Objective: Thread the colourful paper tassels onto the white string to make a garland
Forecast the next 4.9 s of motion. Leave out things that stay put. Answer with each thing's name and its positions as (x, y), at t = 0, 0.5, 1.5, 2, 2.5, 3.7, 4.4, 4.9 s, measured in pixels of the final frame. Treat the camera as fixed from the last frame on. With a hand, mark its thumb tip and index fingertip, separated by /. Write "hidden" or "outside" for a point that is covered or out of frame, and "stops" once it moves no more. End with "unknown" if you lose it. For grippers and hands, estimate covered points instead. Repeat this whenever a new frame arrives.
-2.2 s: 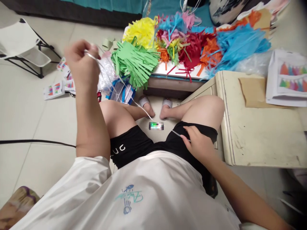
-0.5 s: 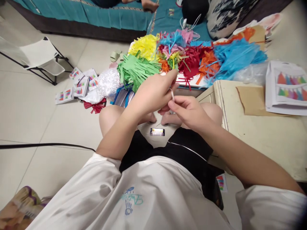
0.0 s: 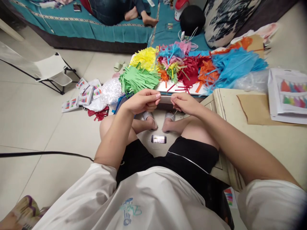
white string: (166, 95) (162, 100) (158, 98) (158, 108) (157, 108) (165, 102) (166, 100) (168, 98)
left hand: (164, 94)/(156, 104) (168, 100)/(158, 106) (158, 87)/(163, 86) (163, 98)/(160, 103) (161, 99)/(160, 102) (165, 103)/(161, 107) (168, 100)/(164, 107) (168, 100)/(164, 107)
right hand: (167, 98)/(175, 105) (158, 100)/(164, 109) (166, 105)/(161, 97) (164, 111)/(157, 108) (162, 105)/(156, 103) (166, 98)/(166, 101) (168, 94)/(169, 98) (176, 86)/(173, 94)

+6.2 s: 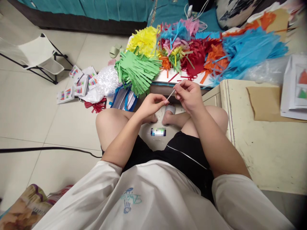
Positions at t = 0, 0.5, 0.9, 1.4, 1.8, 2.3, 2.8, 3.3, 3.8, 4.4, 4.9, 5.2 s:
white string: (171, 95) (170, 97) (168, 97) (167, 98) (161, 97) (162, 94) (162, 96) (162, 95) (161, 95) stops
left hand: (171, 102)/(168, 105) (172, 105)/(171, 102) (173, 100)/(167, 105) (174, 100)/(166, 106) (168, 92)/(165, 97) (166, 91)/(165, 94) (164, 88)/(161, 94) (165, 88)/(163, 94) (164, 88)/(162, 94) (155, 83)/(156, 89) (157, 84)/(157, 91) (158, 84)/(158, 91)
right hand: (174, 84)/(178, 89) (170, 89)/(173, 92) (166, 93)/(170, 94) (165, 93)/(171, 95) (167, 89)/(167, 90) (159, 98)/(165, 99) (160, 99)/(165, 102) (159, 97)/(165, 101) (159, 97)/(163, 103) (158, 99)/(159, 102) (159, 102)/(159, 104) (160, 101)/(161, 104)

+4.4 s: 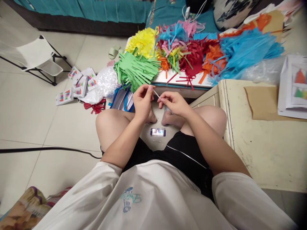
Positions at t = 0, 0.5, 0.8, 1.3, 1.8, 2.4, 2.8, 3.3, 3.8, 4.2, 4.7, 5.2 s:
white string: (157, 95) (157, 96) (158, 97) (159, 97) (160, 98) (161, 102) (164, 100) (174, 93) (190, 85) (186, 88) (188, 86) (169, 98)
orange paper tassel: (164, 64) (164, 64) (164, 64) (164, 64) (164, 64) (164, 64) (164, 64) (164, 64) (165, 63) (169, 50) (168, 52) (165, 116)
left hand: (154, 83)/(155, 90) (156, 85)/(156, 91) (157, 85)/(157, 91) (162, 87)/(160, 95) (163, 90)/(161, 97) (162, 88)/(160, 94) (164, 88)/(163, 93) (163, 56)/(163, 60) (166, 78)/(167, 80) (160, 18)/(162, 22) (172, 26)/(159, 31) (165, 96)/(160, 94)
right hand: (157, 99)/(158, 103) (158, 102)/(158, 104) (160, 101)/(160, 104) (160, 102)/(161, 104) (162, 101)/(160, 104) (157, 101)/(158, 98) (158, 96)/(163, 99) (172, 79)/(173, 86) (196, 67)/(192, 76) (191, 70)/(189, 78) (194, 69)/(191, 77) (166, 90)/(169, 93)

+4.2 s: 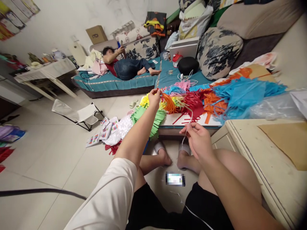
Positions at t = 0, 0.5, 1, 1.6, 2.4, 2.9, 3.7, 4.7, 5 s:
white string: (185, 135) (186, 134) (169, 147) (167, 152) (161, 145) (161, 144) (164, 146) (163, 148) (167, 151)
orange paper tassel: (168, 103) (161, 115) (169, 167) (157, 171) (160, 167) (160, 168) (160, 166) (162, 169) (162, 162)
left hand: (159, 89)/(160, 90) (160, 105)/(154, 105) (165, 147)/(162, 143) (166, 149)/(163, 146) (166, 150)/(164, 148) (166, 149)/(164, 146) (163, 147)/(157, 142) (164, 149)/(161, 145) (163, 150)/(164, 144)
right hand: (185, 122)/(186, 126) (186, 122)/(188, 125) (165, 141)/(170, 141) (160, 146)/(166, 145) (160, 146)/(166, 146) (161, 147)/(166, 147) (162, 148)/(162, 137) (164, 148)/(165, 145) (164, 146)/(167, 144)

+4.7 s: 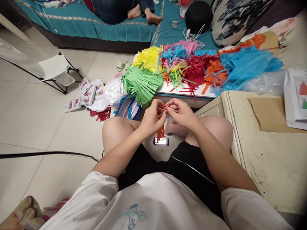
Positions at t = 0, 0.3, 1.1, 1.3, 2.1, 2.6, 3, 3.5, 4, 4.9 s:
white string: (164, 111) (168, 113) (162, 109) (162, 108) (159, 97) (164, 101) (168, 105) (173, 109) (175, 106) (188, 99)
orange paper tassel: (161, 129) (162, 123) (156, 123) (155, 121) (146, 125) (151, 145) (154, 156) stops
left hand: (165, 112)/(163, 107) (164, 112)/(166, 106) (157, 97)/(154, 101) (154, 92)/(150, 97) outside unknown
right hand: (165, 110)/(165, 108) (166, 108)/(169, 107) (163, 114)/(166, 110) (163, 111)/(164, 110) (152, 121)/(153, 121) unknown

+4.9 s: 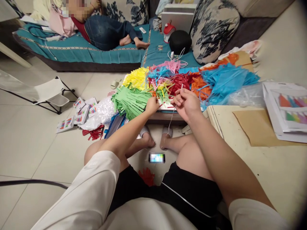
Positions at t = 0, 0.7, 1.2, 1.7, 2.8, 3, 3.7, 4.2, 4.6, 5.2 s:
white string: (172, 118) (172, 111) (165, 111) (148, 132) (171, 117) (171, 117) (173, 117) (171, 120) (166, 125) (157, 132)
light blue paper tassel: (159, 73) (159, 73) (159, 73) (159, 73) (159, 73) (160, 73) (157, 70) (145, 55) (146, 132) (139, 140)
left hand: (158, 103)/(159, 103) (177, 114)/(162, 121) (163, 109)/(152, 117) (151, 105)/(147, 113) (157, 86)/(159, 86) (158, 86)/(159, 86) (148, 65)/(148, 65) (137, 52)/(134, 56) (143, 103)/(138, 97) (151, 120)/(149, 119)
right hand: (178, 87)/(179, 93) (187, 83)/(183, 95) (191, 84)/(187, 95) (193, 83)/(190, 93) (178, 90)/(178, 96) (177, 90)/(177, 96) (178, 88)/(177, 96) (177, 86)/(177, 96) (163, 96)/(164, 103) (146, 115)/(151, 116)

